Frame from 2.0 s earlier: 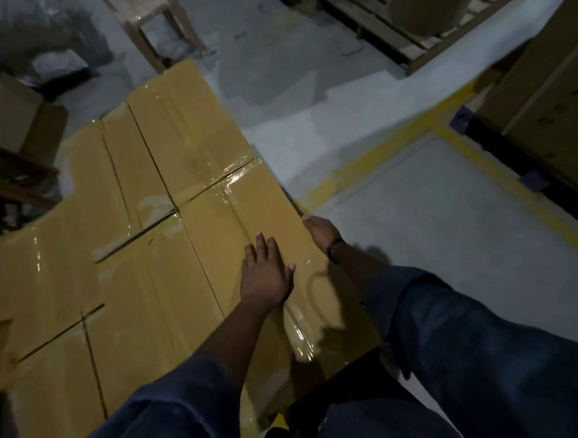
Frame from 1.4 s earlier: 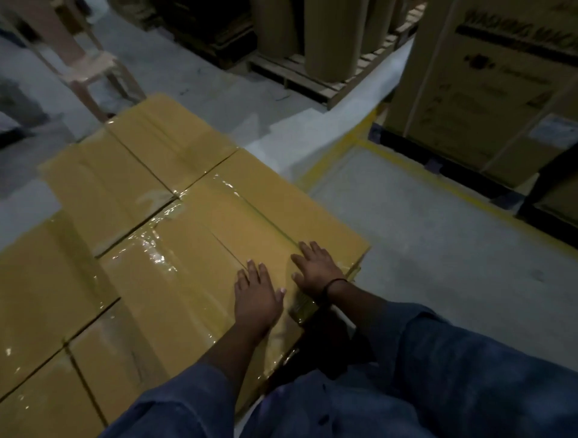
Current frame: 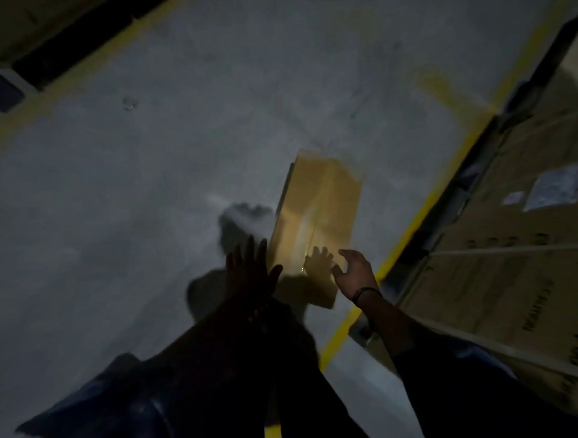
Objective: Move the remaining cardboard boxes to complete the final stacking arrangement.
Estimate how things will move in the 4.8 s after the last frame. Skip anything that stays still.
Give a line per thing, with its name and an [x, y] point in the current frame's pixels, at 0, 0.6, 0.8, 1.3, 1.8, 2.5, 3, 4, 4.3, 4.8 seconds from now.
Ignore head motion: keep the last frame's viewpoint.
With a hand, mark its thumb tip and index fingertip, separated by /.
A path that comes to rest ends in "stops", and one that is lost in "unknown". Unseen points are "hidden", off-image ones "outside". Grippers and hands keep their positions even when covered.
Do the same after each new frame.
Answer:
taped cardboard box with torn white patches: [314, 226] [309, 233] [299, 240] [228, 307] outside hidden hidden hidden hidden outside
left hand: [284, 261]/[262, 237] [304, 243]/[290, 214] [294, 252]/[274, 219] [188, 322]/[155, 281] unknown
right hand: [334, 266]/[340, 253] [311, 239]/[329, 224] [301, 246]/[317, 227] [243, 300]/[248, 248] unknown

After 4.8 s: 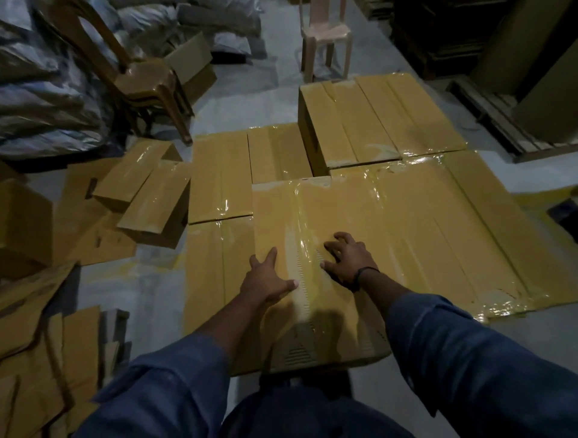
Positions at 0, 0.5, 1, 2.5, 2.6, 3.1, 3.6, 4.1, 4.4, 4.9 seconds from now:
taped cardboard box with torn white patches: [309, 268] [306, 268] [303, 259] [296, 244] stops
left hand: [299, 283]/[271, 246] [298, 285]/[271, 249] [302, 317]/[278, 270] [297, 367]/[290, 313] [297, 368]/[290, 314] [300, 369]/[291, 314] [299, 366]/[292, 317] [305, 366]/[293, 321] [304, 366]/[293, 322] [300, 369]/[293, 324]
right hand: [321, 264]/[326, 244] [322, 264]/[324, 245] [341, 300]/[343, 269] [377, 346]/[366, 305] [377, 346]/[366, 305] [378, 346]/[367, 306] [379, 346]/[368, 307] [381, 338]/[368, 307] [382, 336]/[368, 309] [383, 332]/[368, 310]

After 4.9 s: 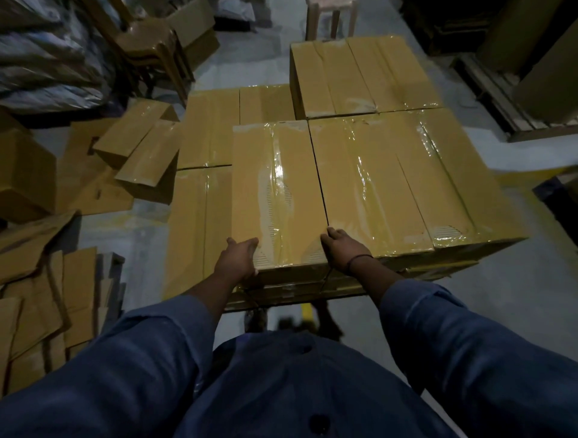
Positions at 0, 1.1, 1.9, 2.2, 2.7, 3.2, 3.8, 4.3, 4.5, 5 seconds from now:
taped cardboard box with torn white patches: [278, 193] [278, 192] [308, 196] stops
taped cardboard box with center seam: [150, 160] [150, 160] [150, 160] [150, 160] [150, 160] [150, 160] [150, 160] [150, 160] [150, 160] [159, 150]
left hand: [257, 276]/[256, 242] [262, 267]/[251, 244] [182, 235]/[172, 211] [89, 227]/[79, 207] [52, 216]/[45, 200] [77, 156]/[79, 145] [77, 127]/[82, 122] [93, 111]/[97, 113] [115, 129]/[118, 130] [142, 160]/[140, 156]
right hand: [335, 253]/[325, 236] [313, 260]/[317, 238] [207, 228]/[211, 204] [117, 219]/[126, 197] [73, 208]/[84, 190] [105, 157]/[120, 147] [108, 122]/[124, 118] [104, 109]/[119, 108] [126, 127]/[139, 127] [158, 156]/[169, 152]

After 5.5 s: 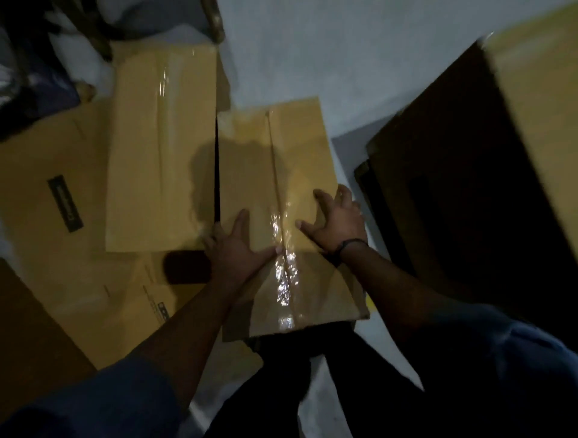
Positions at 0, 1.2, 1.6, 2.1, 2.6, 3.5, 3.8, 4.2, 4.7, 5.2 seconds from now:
taped cardboard box with center seam: [282, 221] hidden hidden hidden hidden outside outside outside outside outside

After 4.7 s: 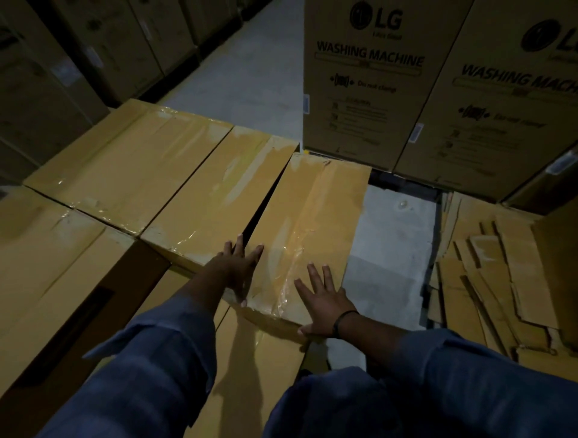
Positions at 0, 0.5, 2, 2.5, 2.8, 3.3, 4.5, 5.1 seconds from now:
taped cardboard box with center seam: [303, 237] [300, 227] [305, 222] [321, 189] [324, 182] [314, 197] [306, 210] [305, 209]
left hand: [244, 306]/[260, 240] [228, 288]/[253, 236] [355, 222]/[338, 201] [369, 166]/[352, 150] [352, 156]/[325, 149] [352, 160]/[325, 151] [255, 281]/[233, 288] [257, 276]/[237, 278]
right hand: [301, 332]/[298, 278] [289, 316]/[290, 267] [368, 229]/[370, 229] [378, 179]/[373, 193] [358, 170]/[356, 184] [339, 176]/[341, 190] [257, 281]/[242, 269] [259, 277]/[244, 267]

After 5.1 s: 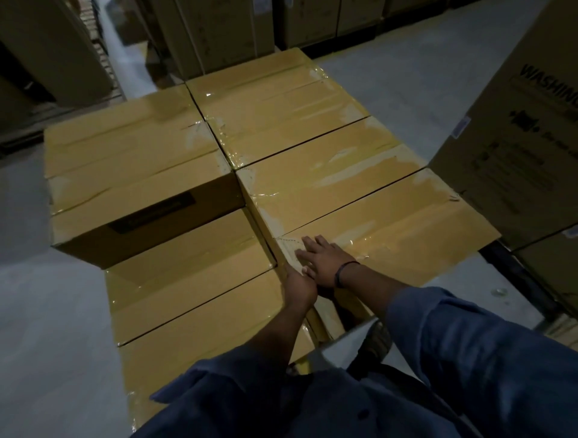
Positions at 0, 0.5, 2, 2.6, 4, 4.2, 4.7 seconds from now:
taped cardboard box with center seam: [388, 237] [399, 233] [392, 236] [389, 236] [400, 231] [413, 220] [409, 233]
left hand: [304, 266]/[287, 256] [319, 256]/[293, 236] [460, 192]/[435, 173] [456, 196]/[455, 193] [464, 183]/[454, 175] [460, 187]/[448, 170] [424, 187]/[395, 170]
right hand: [306, 268]/[298, 250] [323, 254]/[320, 247] [421, 207]/[413, 221] [425, 211]/[419, 216] [426, 191]/[413, 204] [438, 188]/[425, 199] [428, 167]/[431, 162]

